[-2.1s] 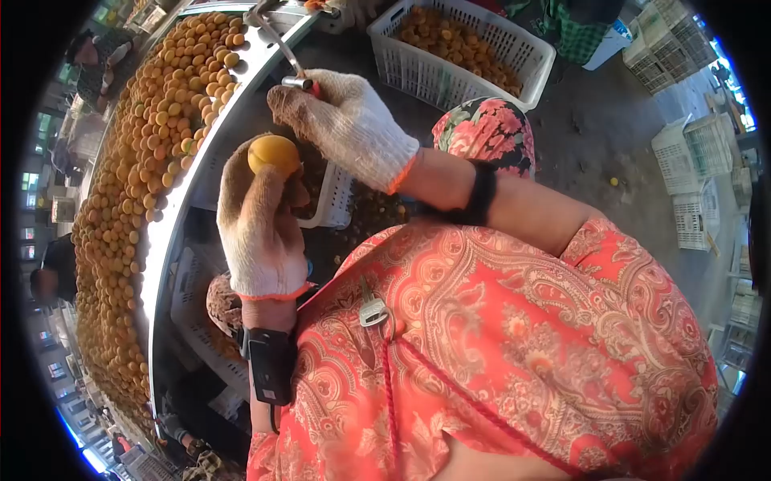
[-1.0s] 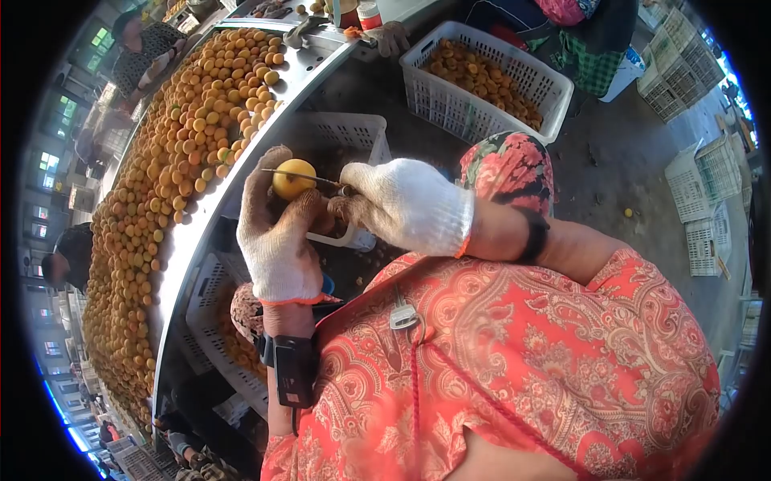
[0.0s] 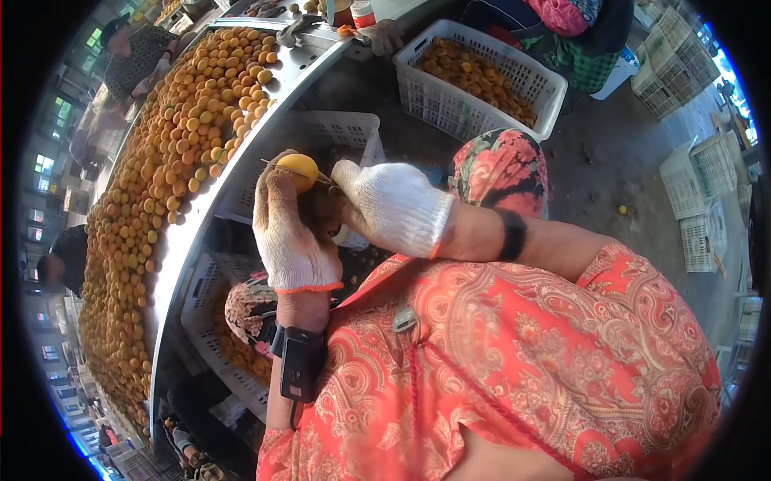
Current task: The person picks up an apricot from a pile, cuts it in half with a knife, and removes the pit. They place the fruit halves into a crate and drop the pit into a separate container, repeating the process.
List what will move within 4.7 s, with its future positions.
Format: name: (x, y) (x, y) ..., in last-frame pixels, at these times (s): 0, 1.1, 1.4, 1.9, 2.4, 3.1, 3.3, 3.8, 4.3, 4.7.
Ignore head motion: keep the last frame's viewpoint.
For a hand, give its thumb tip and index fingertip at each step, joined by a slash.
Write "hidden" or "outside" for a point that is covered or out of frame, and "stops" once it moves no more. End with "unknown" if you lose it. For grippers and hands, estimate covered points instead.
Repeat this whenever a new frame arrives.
curved knife with red handle: (325, 182) (389, 79) (421, 43) (350, 103) (321, 166) (361, 82) (429, 33) (340, 115) (314, 135) (321, 129)
yellow apricot: (296, 172) (325, 174) (359, 176) hidden hidden (370, 198) (352, 187) (352, 184) hidden hidden
left hand: (282, 172)/(296, 158) (288, 169)/(330, 162) (324, 161)/(361, 159) (329, 164)/(354, 163) (378, 209)/(375, 189) (389, 203)/(388, 194) (360, 183)/(362, 169) (319, 157)/(341, 164) (301, 158)/(350, 164) (306, 146)/(345, 152)
right hand: (330, 205)/(347, 187) (320, 108)/(330, 121) (324, 41)/(338, 94) (274, 139)/(302, 141) (281, 186)/(321, 176) (316, 99)/(329, 127) (391, 12)/(378, 55) (315, 133)/(329, 145) (311, 145)/(328, 146) (313, 146)/(325, 145)

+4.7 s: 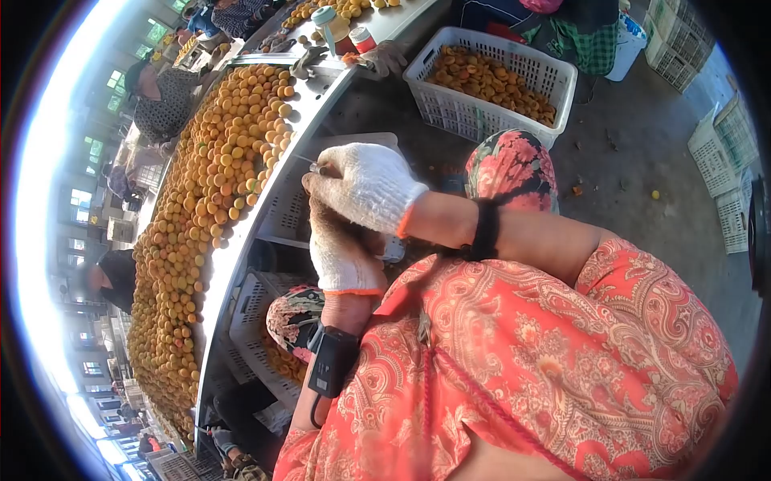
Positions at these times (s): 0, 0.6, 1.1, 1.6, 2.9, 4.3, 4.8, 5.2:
curved knife with red handle: (316, 166) (316, 213) (323, 208) (312, 198) (340, 127) (319, 133) (342, 119) (318, 163)
yellow apricot: hidden hidden hidden hidden hidden hidden (328, 176) (314, 188)
left hand: (305, 181)/(343, 180) (326, 219)/(365, 224) (336, 193)/(375, 191) (311, 206)/(345, 193) (334, 168)/(347, 162) (320, 166)/(347, 176) (330, 189)/(320, 163) (330, 207)/(297, 175)
right hand: (309, 181)/(323, 177) (326, 223)/(328, 210) (328, 216)/(330, 205) (311, 207)/(320, 199) (328, 144)/(329, 153) (311, 146)/(312, 139) (330, 130)/(335, 152) (303, 193)/(315, 185)

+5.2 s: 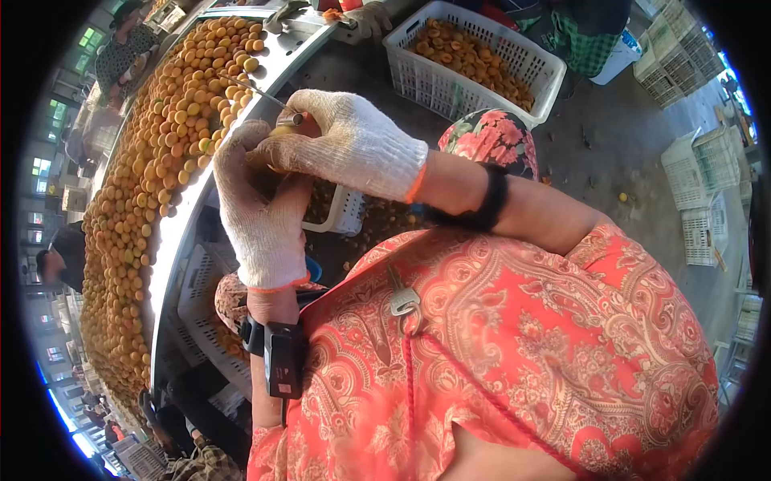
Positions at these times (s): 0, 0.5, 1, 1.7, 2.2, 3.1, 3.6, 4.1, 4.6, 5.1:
curved knife with red handle: (289, 114) (263, 171) (298, 128) (305, 34) (261, 100) (111, 197) (166, 309) (112, 174) (117, 195) (153, 150)
yellow apricot: (279, 147) (285, 159) (290, 170) (274, 201) (241, 197) (214, 301) (205, 304) (216, 283) (213, 292) (215, 261)
left hand: (296, 172)/(260, 129) (248, 157)/(273, 155) (268, 179)/(293, 164) (247, 200)/(274, 156) (252, 211)/(243, 174) (259, 311)/(256, 299) (210, 301)/(207, 275) (229, 290)/(222, 264) (221, 299)/(224, 270) (225, 260)/(220, 245)
right hand: (267, 152)/(281, 142) (272, 203)/(278, 163) (285, 153)/(290, 135) (236, 53)/(241, 77) (229, 135)/(240, 136) (145, 275)/(139, 245) (70, 255)/(89, 261) (100, 185)/(148, 233) (103, 198)/(148, 241) (133, 155)/(166, 194)

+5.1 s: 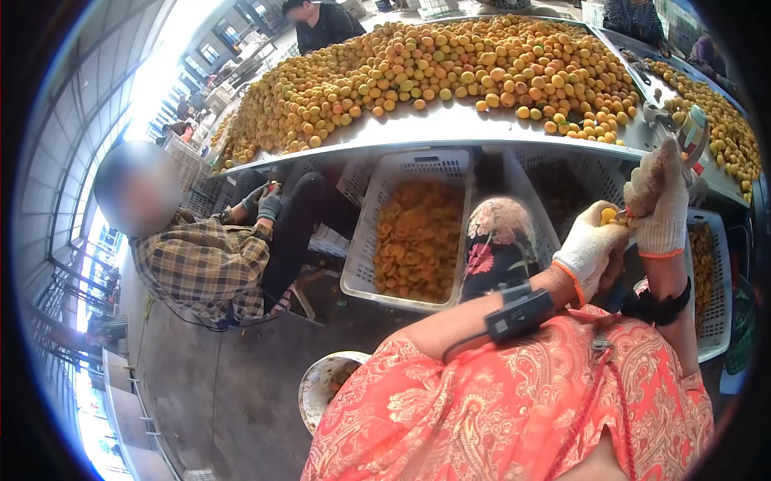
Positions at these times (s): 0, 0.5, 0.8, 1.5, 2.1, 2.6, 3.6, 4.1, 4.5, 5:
curved knife with red handle: (687, 166) (675, 162) (664, 175) (685, 187) (623, 236) (631, 221) (634, 211) (649, 203) (656, 207) (620, 220)
yellow apricot: (612, 218) (623, 225) (619, 232) (620, 233) (604, 246) (609, 253) hidden hidden (612, 212) (599, 242)
left hand: (627, 230)/(622, 217) (632, 249)/(625, 220) (619, 247)/(631, 224) (624, 251)/(628, 240) (610, 222)/(608, 243) (614, 212)/(620, 239) (612, 193)/(622, 206) (623, 189)/(633, 198) (618, 208)/(617, 196) (610, 258)/(610, 245)
right hand: (669, 138)/(660, 175) (667, 153)/(657, 181) (651, 154)/(645, 172) (665, 182)/(658, 194) (616, 247)/(619, 223) (620, 237)/(625, 230) (622, 227)/(625, 214) (641, 209)/(632, 207) (643, 212)/(639, 205) (611, 224)/(607, 221)

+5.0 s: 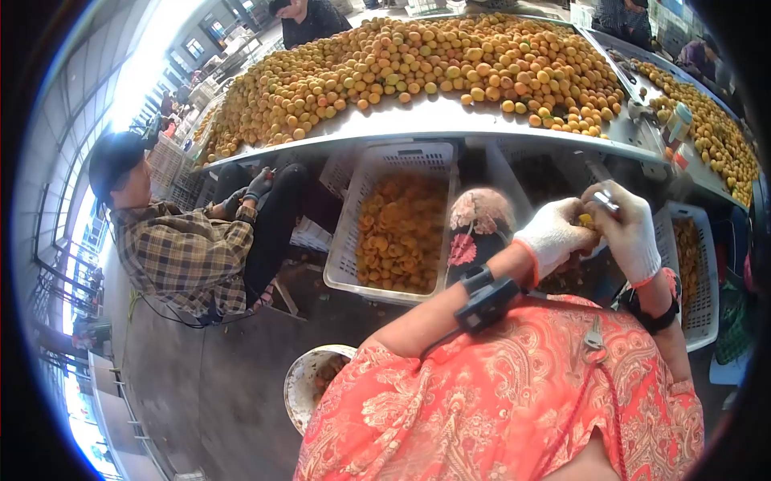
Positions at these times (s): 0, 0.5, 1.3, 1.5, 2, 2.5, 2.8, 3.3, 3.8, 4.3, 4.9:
curved knife with red handle: (606, 198) (665, 164) (694, 184) (692, 179) (675, 162) (674, 167) (667, 179) (631, 187) (626, 185) (617, 196) (599, 210)
yellow apricot: (585, 221) (567, 199) (614, 222) (615, 220) (614, 227) (616, 219) (611, 219) (590, 194) (597, 200) (396, 181) hidden
left hand: (598, 237)/(596, 225) (578, 215)/(584, 197) (620, 227)/(618, 221) (623, 227)/(621, 222) (622, 240)/(623, 228) (624, 235)/(623, 228) (615, 234)/(621, 215) (600, 206)/(599, 200) (592, 216)/(600, 199) (401, 156)/(385, 144) (532, 119)/(529, 114)
right hand: (597, 203)/(593, 200) (649, 132)/(632, 160) (678, 154)/(661, 174) (677, 148)/(662, 172) (665, 141)/(656, 160) (664, 146)/(656, 163) (656, 154)/(652, 180) (619, 188)/(623, 186) (613, 189)/(605, 196) (609, 203)/(613, 202) (597, 218)/(598, 223)

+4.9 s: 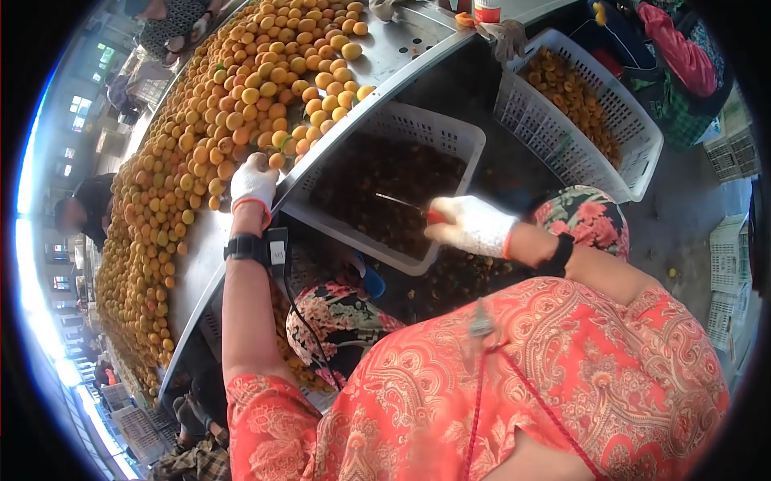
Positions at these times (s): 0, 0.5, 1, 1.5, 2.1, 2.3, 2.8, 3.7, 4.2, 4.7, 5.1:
curved knife with red handle: (425, 212) (431, 182) (417, 265) (418, 279) (419, 277) (422, 281) (428, 295) (345, 282) (253, 340) (247, 353) (244, 393)
small orange apricot: (260, 162) (283, 164) (369, 266) (372, 277) (373, 276) (370, 280) (356, 289) (299, 277) (235, 335) (228, 356) (235, 358)
left hand: (273, 167)/(268, 160) (282, 175)/(283, 145) (380, 294)/(354, 235) (386, 297)/(351, 252) (385, 300)/(359, 241) (382, 304)/(358, 242) (361, 318)/(353, 257) (271, 308)/(309, 264) (235, 345)/(243, 323) (216, 362)/(228, 347) (223, 366)/(238, 345)
right hand: (429, 233)/(437, 224) (429, 208)/(434, 207) (425, 298)/(435, 286) (423, 314)/(438, 289) (438, 303)/(458, 278) (445, 305)/(461, 277) (449, 329)/(463, 295) (357, 315)/(368, 282) (271, 360)/(278, 347) (268, 370)/(268, 356) (252, 403)/(260, 396)

